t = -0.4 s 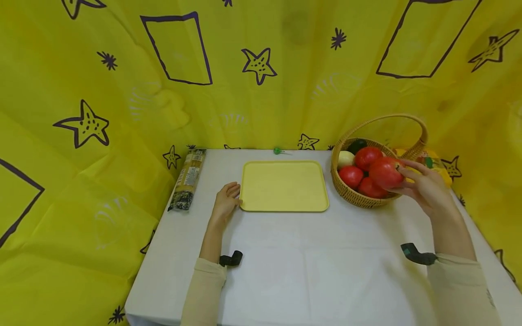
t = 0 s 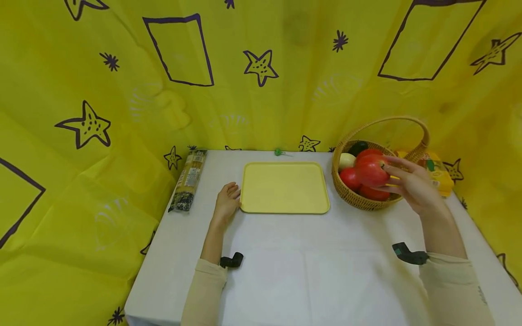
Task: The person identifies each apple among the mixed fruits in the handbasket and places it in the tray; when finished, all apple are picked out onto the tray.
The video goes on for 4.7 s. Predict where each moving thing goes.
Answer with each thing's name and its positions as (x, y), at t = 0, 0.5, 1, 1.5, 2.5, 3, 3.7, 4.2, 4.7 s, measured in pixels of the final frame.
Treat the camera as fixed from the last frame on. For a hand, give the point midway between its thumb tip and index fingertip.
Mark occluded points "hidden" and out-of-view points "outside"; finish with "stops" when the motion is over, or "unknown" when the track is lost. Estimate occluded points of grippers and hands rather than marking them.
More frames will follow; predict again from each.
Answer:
red apple: (372, 170) (353, 170) (328, 167) (305, 163) (278, 165) (270, 165) (261, 167) (258, 170) (258, 170)
right hand: (388, 162) (365, 161) (338, 157) (314, 154) (286, 157) (277, 159) (268, 159) (266, 161) (277, 158)

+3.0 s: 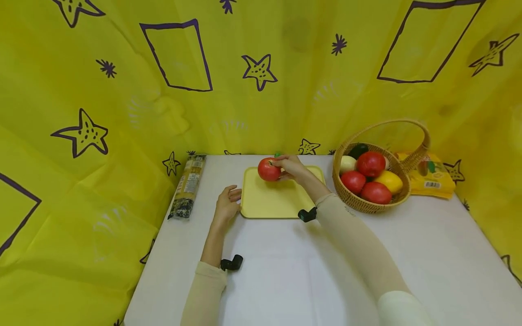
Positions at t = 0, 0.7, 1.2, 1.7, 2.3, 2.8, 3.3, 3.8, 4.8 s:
red apple: (270, 169) (261, 171) (258, 174) stops
right hand: (277, 162) (268, 163) (265, 165) (277, 161) (299, 155) (325, 153) (351, 151) (377, 147) (384, 154)

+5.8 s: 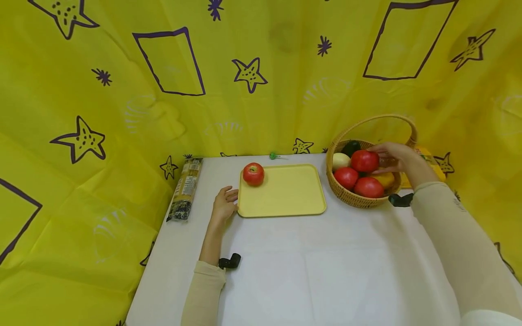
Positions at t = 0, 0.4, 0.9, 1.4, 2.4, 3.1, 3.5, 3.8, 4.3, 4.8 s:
red apple with a long stem: (365, 161) (365, 162) (365, 159) (365, 158) (353, 159) (328, 158) (317, 158) (308, 156) (298, 158) (289, 161)
right hand: (372, 151) (372, 151) (375, 149) (379, 148) (368, 151) (342, 149) (329, 149) (321, 148) (309, 150) (298, 152)

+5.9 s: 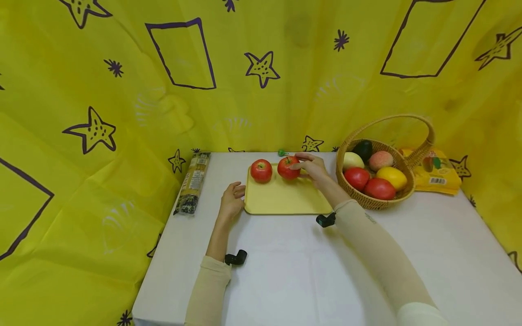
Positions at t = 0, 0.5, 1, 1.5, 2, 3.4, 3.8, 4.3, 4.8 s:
right hand: (298, 160) (297, 163) (302, 162) (311, 157) (323, 154) (375, 162) (391, 170) (386, 177) (380, 182)

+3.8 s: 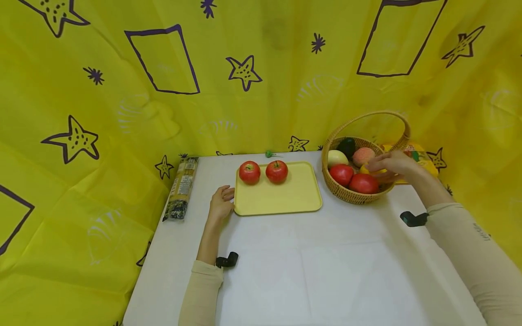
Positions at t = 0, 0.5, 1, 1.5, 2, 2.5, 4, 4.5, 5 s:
red apple: (363, 183) (363, 183) (363, 183) (365, 184) (365, 184) (365, 180) (357, 152) (350, 151) (344, 152)
right hand: (372, 165) (368, 172) (362, 177) (362, 182) (363, 182) (363, 171) (366, 148) (360, 148) (354, 147)

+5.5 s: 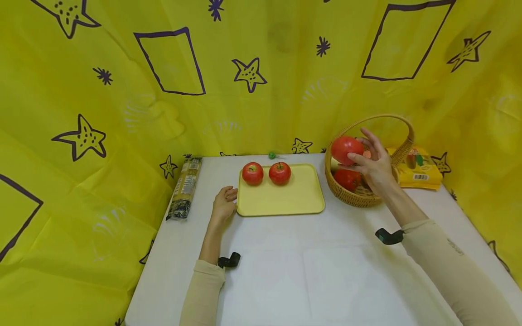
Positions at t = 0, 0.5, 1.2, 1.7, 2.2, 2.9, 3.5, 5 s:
red apple: (347, 150) (335, 152) (313, 153) (298, 158) (285, 164) (268, 172) (259, 182) (253, 193)
right hand: (360, 142) (351, 140) (326, 145) (308, 150) (294, 156) (274, 164) (265, 172) (263, 180)

